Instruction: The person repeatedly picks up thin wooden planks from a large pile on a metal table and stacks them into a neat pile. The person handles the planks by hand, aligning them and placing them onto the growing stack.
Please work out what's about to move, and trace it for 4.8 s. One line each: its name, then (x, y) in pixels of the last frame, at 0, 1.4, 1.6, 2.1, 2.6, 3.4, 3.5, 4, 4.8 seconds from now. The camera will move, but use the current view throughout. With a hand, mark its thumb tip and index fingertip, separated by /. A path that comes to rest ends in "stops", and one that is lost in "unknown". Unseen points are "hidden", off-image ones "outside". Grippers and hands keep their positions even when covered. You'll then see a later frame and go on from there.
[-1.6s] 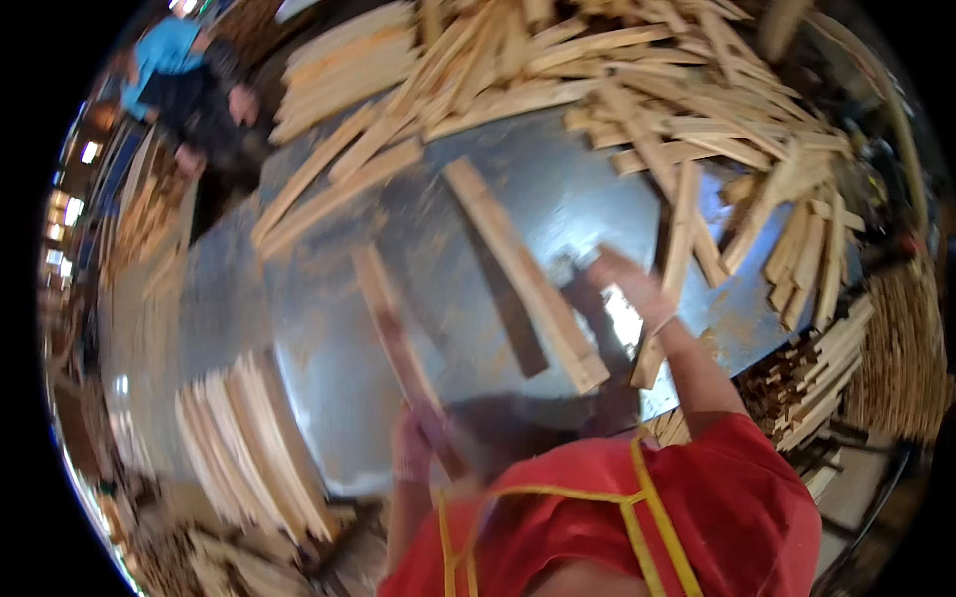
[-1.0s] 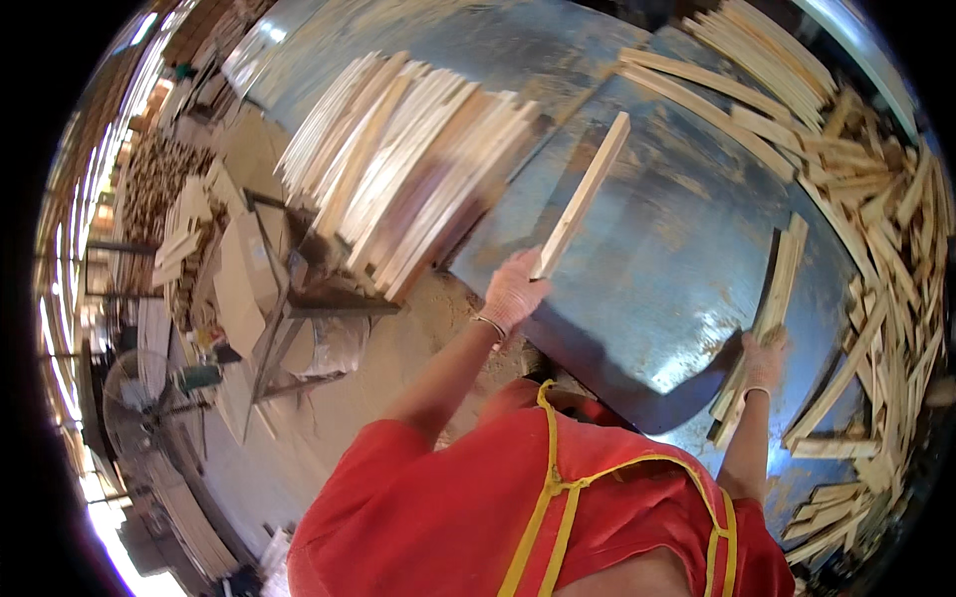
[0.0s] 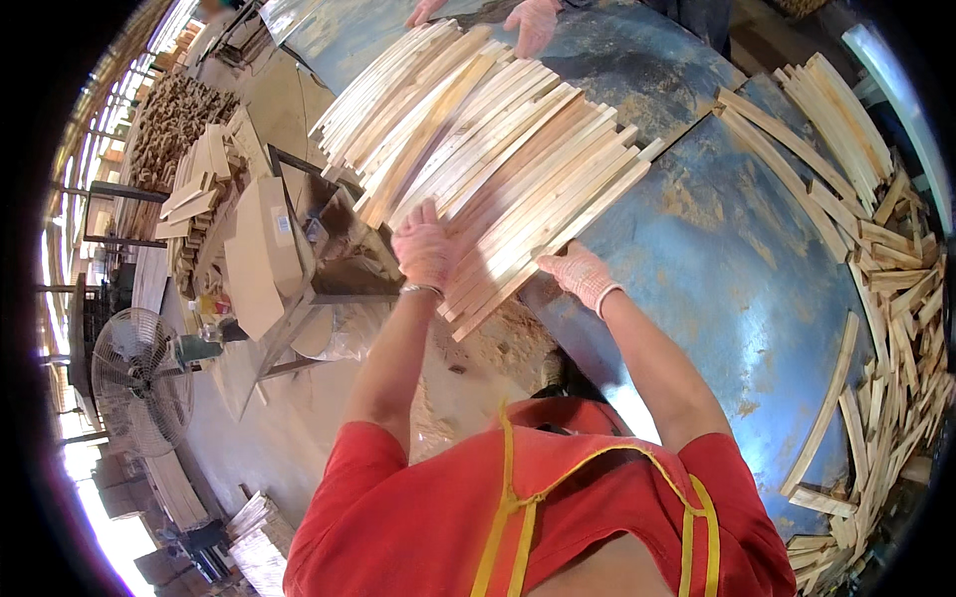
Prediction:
bundle of aligned planks: (530, 216) (583, 226) (592, 229) (724, 58) (563, 222) (539, 203) stops
curved wooden plank: (826, 403) (826, 403) (826, 403) (826, 403) (826, 403) (826, 403) (826, 403) (750, 255) (573, 268)
left hand: (467, 233)/(443, 215) (550, 200)/(534, 199) (566, 202)/(539, 201) (619, 76)/(578, 31) (492, 195)/(514, 172) (542, 253)/(539, 209) (550, 253)/(546, 206) (537, 249)/(545, 212) (526, 319)/(529, 293)
right hand: (541, 261)/(558, 258) (635, 239)/(642, 237) (621, 234)/(635, 230) (735, 130)/(766, 113) (588, 269)/(624, 239) (732, 216)/(747, 201) (792, 261)/(814, 246) (754, 315)/(775, 300) (621, 257)/(609, 260)

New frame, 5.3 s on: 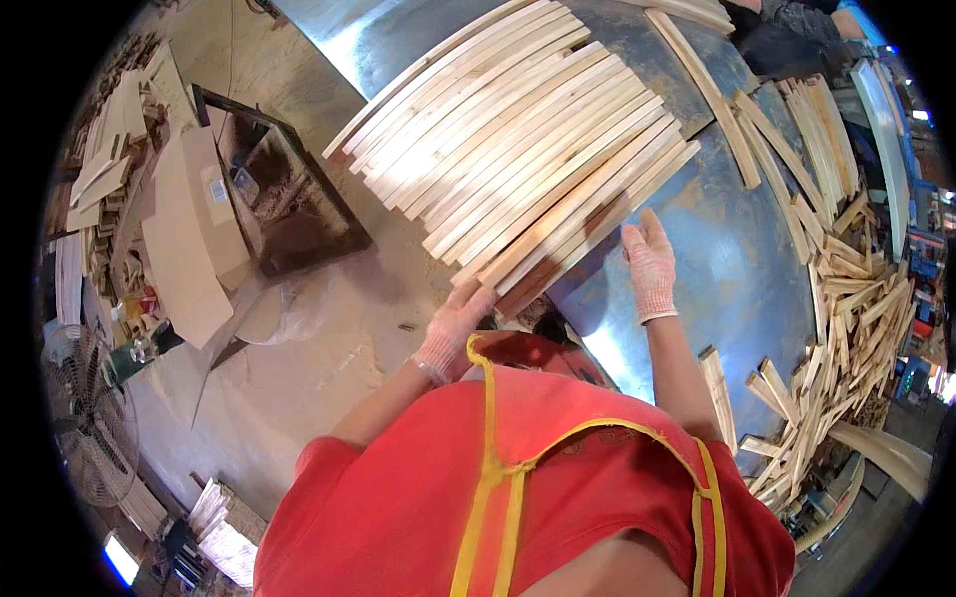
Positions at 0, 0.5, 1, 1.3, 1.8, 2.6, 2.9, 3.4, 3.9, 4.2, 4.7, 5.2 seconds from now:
curved wooden plank: (597, 224) (649, 235) (602, 214) (610, 207) (610, 207) (610, 207) (610, 207) (610, 216) hidden hidden hidden hidden
wooden plank: (717, 396) (717, 396) (717, 396) (717, 396) (737, 413) (711, 392) (692, 351) (650, 288) (635, 194) hidden hidden hidden
wooden plank: hidden hidden (790, 390) (790, 390) (790, 390) (780, 391) (756, 373) (672, 302) (668, 214) hidden hidden hidden
wooden plank: hidden hidden hidden hidden hidden hidden hidden hidden (784, 286) (776, 348) (748, 305) (713, 278)
long wooden plank: hidden hidden hidden hidden hidden hidden hidden hidden hidden (805, 422) (801, 422) (761, 394)
left hand: (491, 294)/(495, 290) (448, 269)/(453, 276) (509, 226)/(497, 192) (492, 246)/(488, 196) (447, 169)/(449, 136) (644, 369)/(661, 352) (595, 373)/(600, 349) (589, 313)/(594, 291) (548, 269)/(566, 232) (569, 290)/(592, 258) (672, 359)/(693, 322) (655, 315)/(656, 296)
right hand: (625, 222)/(631, 212) (650, 233)/(648, 218) (577, 232)/(591, 214) (534, 218)/(545, 217) (699, 377)/(716, 359) (749, 372)/(761, 353) (743, 339)/(753, 318) (662, 264)/(667, 266) (611, 204)/(605, 197) (750, 314)/(770, 304) (771, 396)/(777, 407) (693, 394)/(695, 376)

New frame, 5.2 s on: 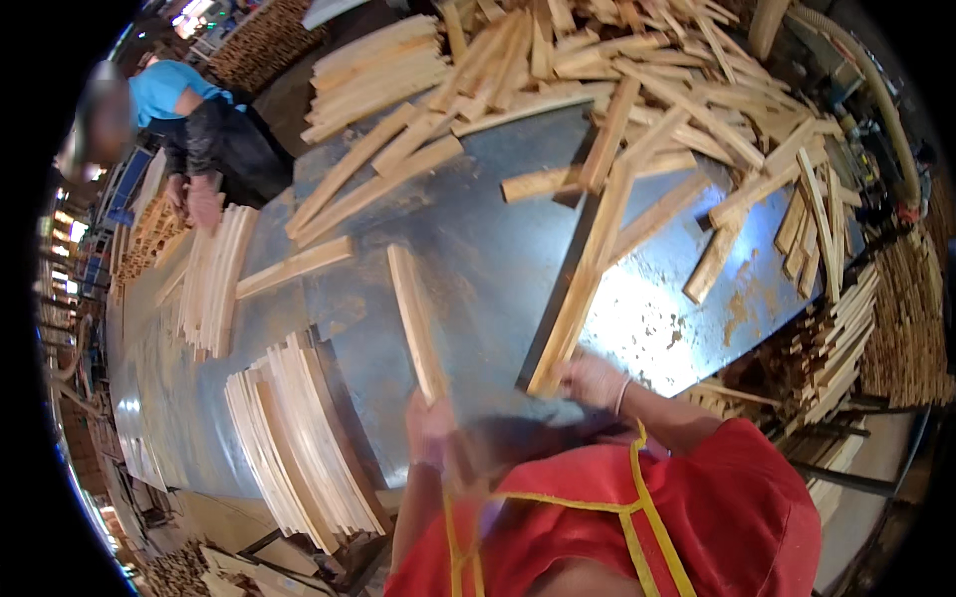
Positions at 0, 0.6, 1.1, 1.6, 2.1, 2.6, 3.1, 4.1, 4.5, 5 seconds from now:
wooden plank: (418, 328) (350, 431) hidden hidden hidden hidden hidden hidden hidden hidden
long wooden plank: (595, 261) (573, 17) (685, 114) (685, 114) (685, 114) (566, 255) (611, 159) (611, 159) (611, 159) (473, 241)
wooden plank: (609, 131) (609, 131) (588, 134) (540, 269) (475, 343) (345, 420) hidden hidden hidden hidden
wooden plank: (654, 137) (654, 137) (654, 137) (598, 240) (531, 333) (531, 333) (548, 279) (472, 362) (393, 383) hidden
wooden plank: hidden hidden (775, 177) (775, 177) (775, 177) (775, 177) (794, 190) (518, 328) (406, 380) hidden
left hand: (442, 400)/(435, 385) (414, 450)/(382, 430) (521, 426)/(506, 395) (524, 364)/(493, 338) (460, 417)/(461, 407) (400, 432)/(371, 412) (527, 369)/(502, 335) (496, 371)/(469, 361) (422, 429)/(392, 407) (504, 308)/(454, 294)
right hand: (555, 371)/(545, 352) (582, 150)/(581, 130) (593, 151)/(589, 161) (558, 354)/(556, 336) (537, 423)/(525, 401) (612, 331)/(629, 289) (771, 214)/(791, 209) (532, 382)/(545, 327) (546, 321)/(544, 297) (559, 255)/(553, 232)

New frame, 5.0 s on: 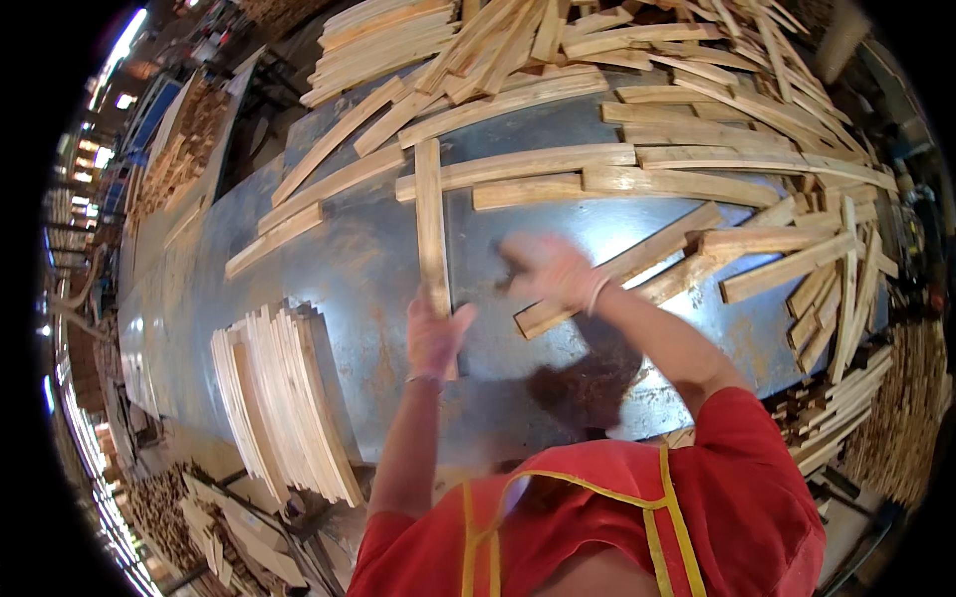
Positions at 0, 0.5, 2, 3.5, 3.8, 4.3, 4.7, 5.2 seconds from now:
long wooden plank: (433, 242) (403, 284) (520, 299) (297, 402) (290, 410) stops
bunch of wooden planks: (642, 185) (592, 267) (515, 334) (519, 341) (515, 335) (503, 317) (471, 391) (400, 396)
pair of curved planks: hidden hidden (650, 176) (575, 216) (598, 184) (590, 209) (520, 292) (418, 359)
left hand: (462, 311)/(416, 286) (430, 328)/(427, 311) (482, 380)/(450, 350) (331, 408)/(303, 399) (506, 426)/(489, 389) (470, 406)/(436, 365) (444, 477)/(437, 420) (378, 493)/(401, 442)
right hand: (525, 273)/(527, 243) (572, 275)/(569, 231) (659, 172)/(641, 143) (604, 250)/(615, 213) (640, 203)/(636, 169) (604, 230)/(603, 199) (522, 331)/(521, 309) (408, 393)/(431, 362)

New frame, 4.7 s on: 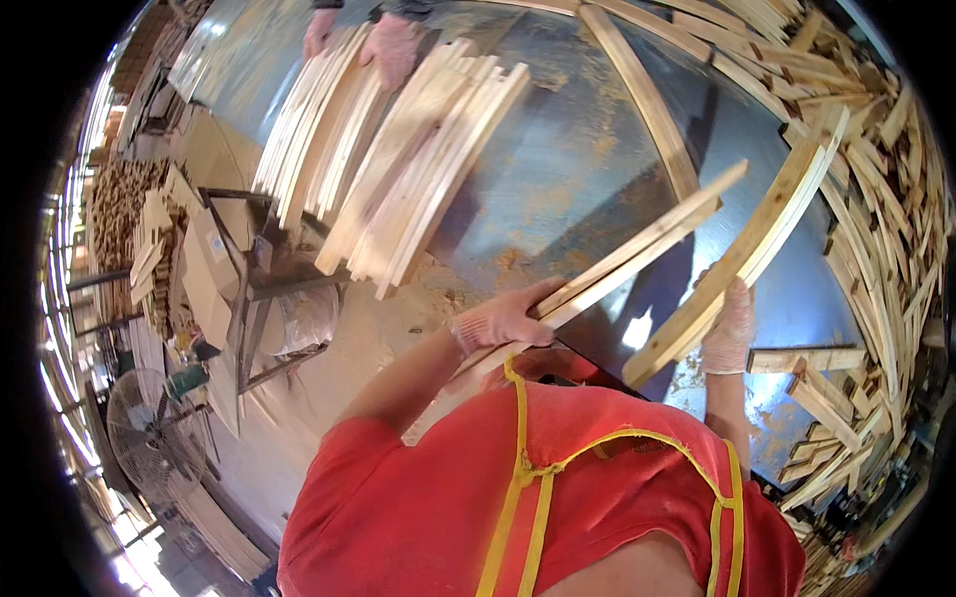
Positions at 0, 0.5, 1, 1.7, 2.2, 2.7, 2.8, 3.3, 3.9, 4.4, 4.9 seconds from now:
bunch of wooden planks: (597, 281) (536, 232) (474, 174) (473, 175) hidden hidden hidden hidden hidden hidden hidden
pair of curved planks: (750, 251) (598, 216) (506, 178) (497, 191) hidden hidden hidden hidden hidden hidden hidden
wooden plank: (645, 101) (645, 101) (645, 101) (645, 101) (579, 75) hidden hidden hidden hidden hidden hidden
wooden plank: hidden hidden (774, 111) (723, 98) (634, 101) hidden hidden hidden hidden hidden hidden
wooden plank: hidden hidden hidden hidden (883, 314) (883, 314) (883, 314) (884, 332) (806, 348) (680, 238) hidden
wooden plank: hidden hidden hidden hidden hidden (875, 355) (875, 355) (875, 355) (804, 347) (720, 271) hidden
wooden plank: hidden hidden hidden hidden (813, 354) (813, 354) (813, 354) (813, 354) (736, 311) (596, 216) hidden
long curved plank: hidden hidden hidden hidden hidden hidden hidden (863, 335) (863, 335) (863, 335) (779, 218)
wooden plank: hidden hidden hidden hidden hidden hidden hidden (820, 362) (820, 362) (820, 362) (851, 333)
left hand: (554, 344)/(571, 283) (468, 314)/(511, 275) (464, 240)/(435, 206) (467, 255)/(463, 226) (465, 242)/(454, 214) (482, 222)/(469, 196) (536, 233)/(527, 196) (737, 257)/(744, 200) (659, 304)/(651, 279) (533, 283)/(534, 240) (719, 207)/(743, 167)
right hand: (734, 278)/(728, 260) (572, 237)/(593, 228) (493, 249)/(498, 224) (750, 141)/(758, 124) (581, 157)/(610, 127) (694, 241)/(693, 234) (811, 327)/(807, 327) (832, 375)/(837, 407) (704, 316)/(720, 316) (789, 349)/(805, 334) (850, 371)/(863, 353)

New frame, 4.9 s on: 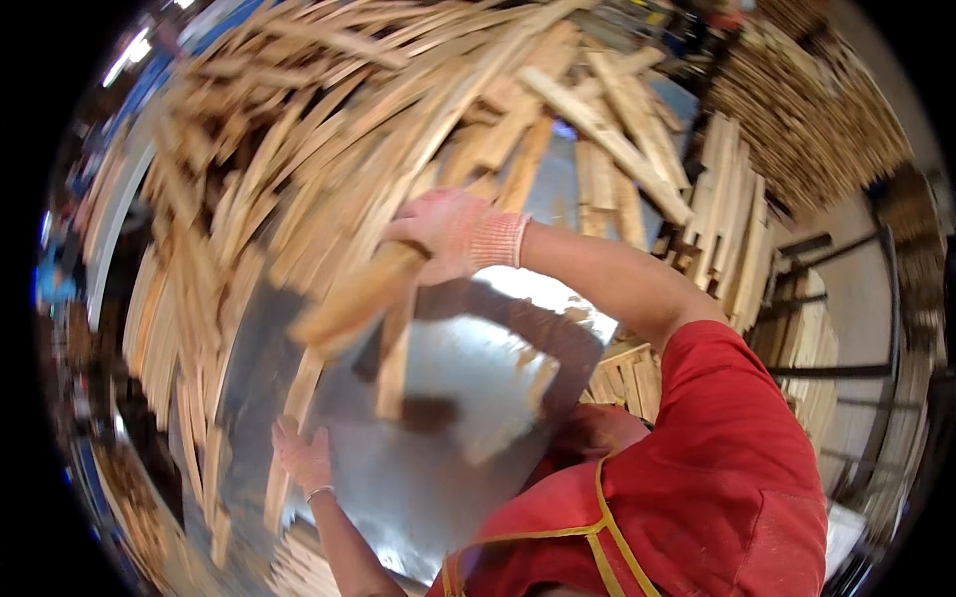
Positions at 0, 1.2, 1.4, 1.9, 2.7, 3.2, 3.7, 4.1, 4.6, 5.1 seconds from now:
long curved plank: (294, 425) (278, 484) (278, 484) (278, 484) (278, 484) (286, 483) hidden hidden hidden hidden
wooden plank: (366, 291) (389, 391) (354, 474) (376, 573) hidden hidden hidden hidden hidden hidden
thin pale plank: (609, 142) (582, 161) (528, 232) (394, 512) (366, 562) hidden hidden hidden hidden hidden
knotty wooden plank: (396, 351) (396, 351) (396, 351) (396, 351) (305, 485) (264, 506) hidden hidden hidden hidden
long wooden plank: hidden hidden hidden hidden hidden hidden (304, 327) (304, 327) (367, 399) (377, 563)
bunch of wooden planks: hidden hidden hidden hidden hidden hidden (320, 224) (326, 206) (409, 253) (440, 298)
left hand: (323, 435)/(282, 415) (447, 481)/(418, 465) (431, 534)/(401, 529) (429, 576)/(396, 586) (418, 589)/(409, 592) (417, 584)/(407, 589) (404, 560)/(373, 560) (448, 541)/(409, 541) (468, 444)/(422, 427) (479, 518)/(458, 507)
right hand: (416, 272)/(391, 241) (582, 175)/(586, 159) (540, 246)/(535, 230) (400, 523)/(410, 511) (342, 436)/(320, 428) (331, 469)/(301, 439) (434, 570)/(424, 557) (318, 230)/(311, 200) (404, 321)/(409, 297) (463, 300)/(455, 272)

